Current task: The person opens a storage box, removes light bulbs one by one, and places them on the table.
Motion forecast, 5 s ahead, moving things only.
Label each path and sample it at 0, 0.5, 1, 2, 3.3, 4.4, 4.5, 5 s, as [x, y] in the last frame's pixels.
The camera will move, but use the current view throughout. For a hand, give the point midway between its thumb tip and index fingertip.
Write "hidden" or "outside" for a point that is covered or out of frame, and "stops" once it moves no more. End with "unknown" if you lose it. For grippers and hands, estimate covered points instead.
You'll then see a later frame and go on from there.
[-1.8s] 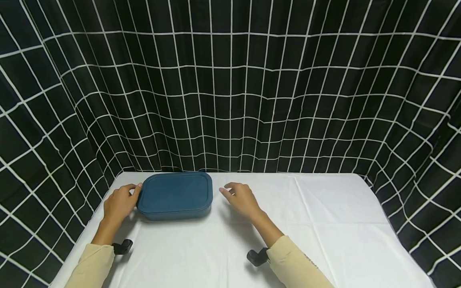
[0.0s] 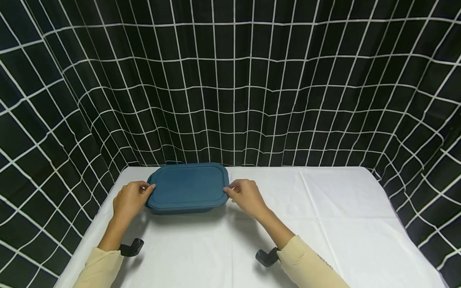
dark teal box lid: [188, 186] [199, 197] [208, 211] [216, 243] [217, 251] stops
left hand: [171, 183] [179, 194] [185, 207] [190, 239] [191, 236] [166, 172] stops
right hand: [237, 185] [247, 194] [256, 207] [266, 240] [266, 246] [230, 199] [225, 196] [208, 190]

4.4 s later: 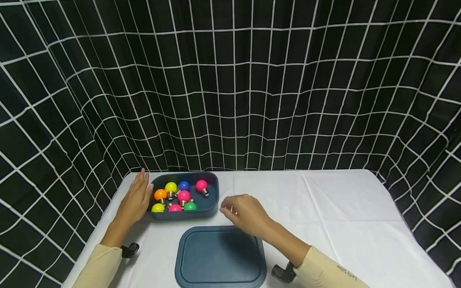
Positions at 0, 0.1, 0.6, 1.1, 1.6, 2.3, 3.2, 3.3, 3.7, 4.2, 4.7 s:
green light bulb: [190, 206] [190, 206] [190, 206] [190, 206] [187, 207] [188, 206] [195, 201] [196, 200] [203, 198] [216, 194] [230, 188]
right hand: [232, 203] [227, 200] [210, 195] [205, 196] [203, 200] [202, 202] [206, 196] [208, 194] [215, 193] [227, 189] [240, 184]

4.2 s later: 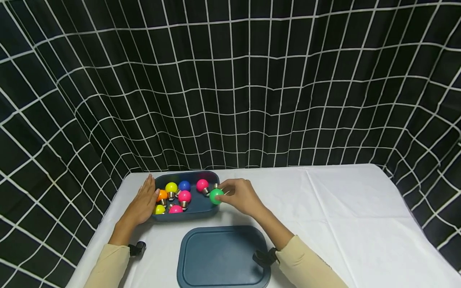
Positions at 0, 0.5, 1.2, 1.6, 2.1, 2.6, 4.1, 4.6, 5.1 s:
green light bulb: [216, 195] [231, 188] [240, 190] stops
right hand: [228, 189] [241, 183] [250, 183] [250, 186] [250, 184] [252, 181] [224, 179] [222, 180] [218, 181]

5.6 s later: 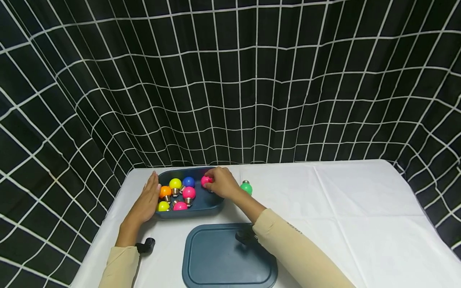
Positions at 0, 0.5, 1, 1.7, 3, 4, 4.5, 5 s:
pink light bulb: [207, 182] [205, 182] [202, 183] [200, 185] [218, 186] [241, 183] [250, 181] [257, 182]
right hand: [217, 177] [217, 178] [217, 180] [214, 178] [231, 180] [252, 179] [260, 176] [267, 177]

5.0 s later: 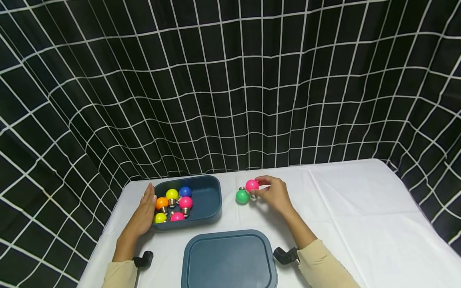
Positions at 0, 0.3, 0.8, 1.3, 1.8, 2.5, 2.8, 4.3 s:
right hand: [262, 182] [263, 184] [264, 186] [266, 185] [267, 180] [250, 186] [237, 189] [200, 196]

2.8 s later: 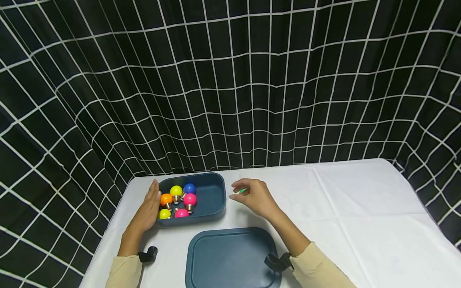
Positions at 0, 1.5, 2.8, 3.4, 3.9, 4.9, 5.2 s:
pink light bulb: [190, 201] [189, 201] [192, 199] [198, 196] [205, 194] [231, 191] [240, 188]
right hand: [241, 187] [205, 193] [205, 192] [210, 188] [217, 187] [242, 185] [250, 181]

